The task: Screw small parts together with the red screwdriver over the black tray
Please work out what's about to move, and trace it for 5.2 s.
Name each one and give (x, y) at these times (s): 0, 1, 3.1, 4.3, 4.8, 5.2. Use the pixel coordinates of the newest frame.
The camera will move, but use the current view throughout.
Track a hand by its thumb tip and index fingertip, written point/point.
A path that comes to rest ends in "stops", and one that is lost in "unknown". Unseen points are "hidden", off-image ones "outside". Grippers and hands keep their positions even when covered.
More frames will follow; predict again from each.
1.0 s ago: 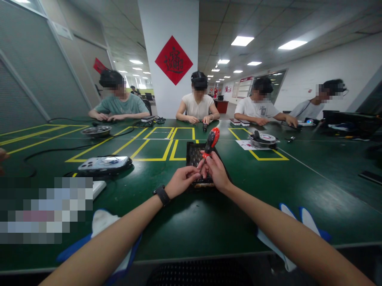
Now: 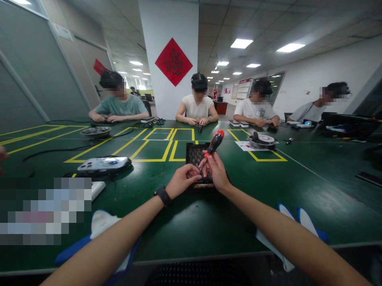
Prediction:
red and black screwdriver: (213, 147) (212, 147) (231, 140) (221, 156) stops
left hand: (202, 177)/(200, 174) (201, 177)/(202, 175) (190, 154)/(190, 153) (188, 157)/(184, 165) stops
right hand: (211, 157)/(205, 152) (212, 157)/(205, 152) (230, 145)/(225, 151) (202, 163)/(203, 161) (203, 159)/(202, 153) (209, 159)/(211, 151)

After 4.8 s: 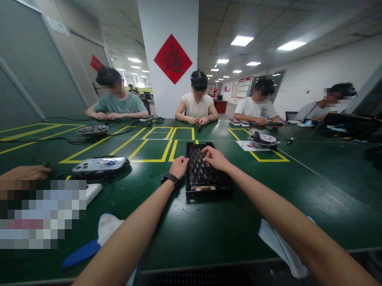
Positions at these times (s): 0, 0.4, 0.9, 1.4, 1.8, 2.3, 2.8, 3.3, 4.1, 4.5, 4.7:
right hand: (204, 160)/(203, 154) (211, 160)/(213, 151) (207, 171)/(207, 163) (208, 176)/(208, 173) (210, 169)/(208, 171) (210, 178)/(210, 177) (214, 178)/(213, 177) (209, 172)/(210, 172) (212, 184)/(210, 183) stops

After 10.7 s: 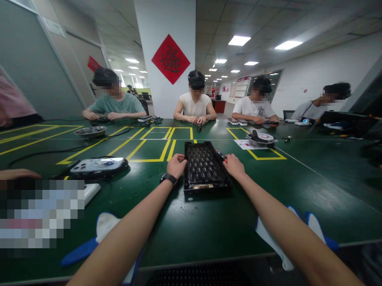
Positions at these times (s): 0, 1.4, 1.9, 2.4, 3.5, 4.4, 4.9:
red and black screwdriver: (222, 157) (214, 141) (213, 141) (213, 141) (217, 140) (214, 141) (211, 140)
left hand: (185, 160)/(184, 157) (212, 171)/(211, 170) (211, 171)/(213, 172) (211, 171)/(212, 170) (213, 173)/(209, 172) stops
right hand: (224, 162)/(225, 160) (218, 147)/(209, 145) (215, 149)/(210, 148) (213, 151)/(212, 149) (214, 150)/(215, 147) (211, 153)/(212, 148) (213, 151)/(209, 147)

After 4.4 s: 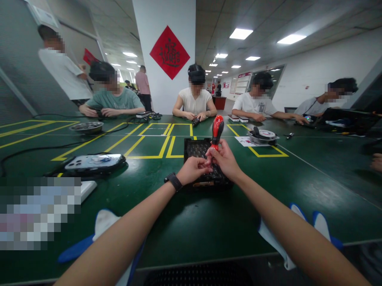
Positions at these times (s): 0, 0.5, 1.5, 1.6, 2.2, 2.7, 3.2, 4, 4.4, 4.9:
right hand: (213, 150)/(214, 144) (215, 148)/(210, 143) (215, 148)/(210, 144) (215, 148)/(212, 144) (218, 146)/(211, 141) (214, 150)/(215, 143) (218, 146)/(209, 143) (213, 151)/(215, 145) (219, 145)/(211, 142) (221, 145)/(213, 145)

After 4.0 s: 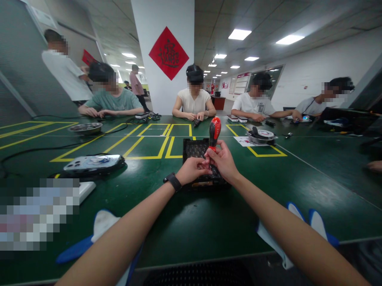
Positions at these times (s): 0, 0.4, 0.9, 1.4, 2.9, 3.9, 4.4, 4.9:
right hand: (211, 151)/(213, 145) (217, 145)/(209, 142) (219, 145)/(212, 145) stops

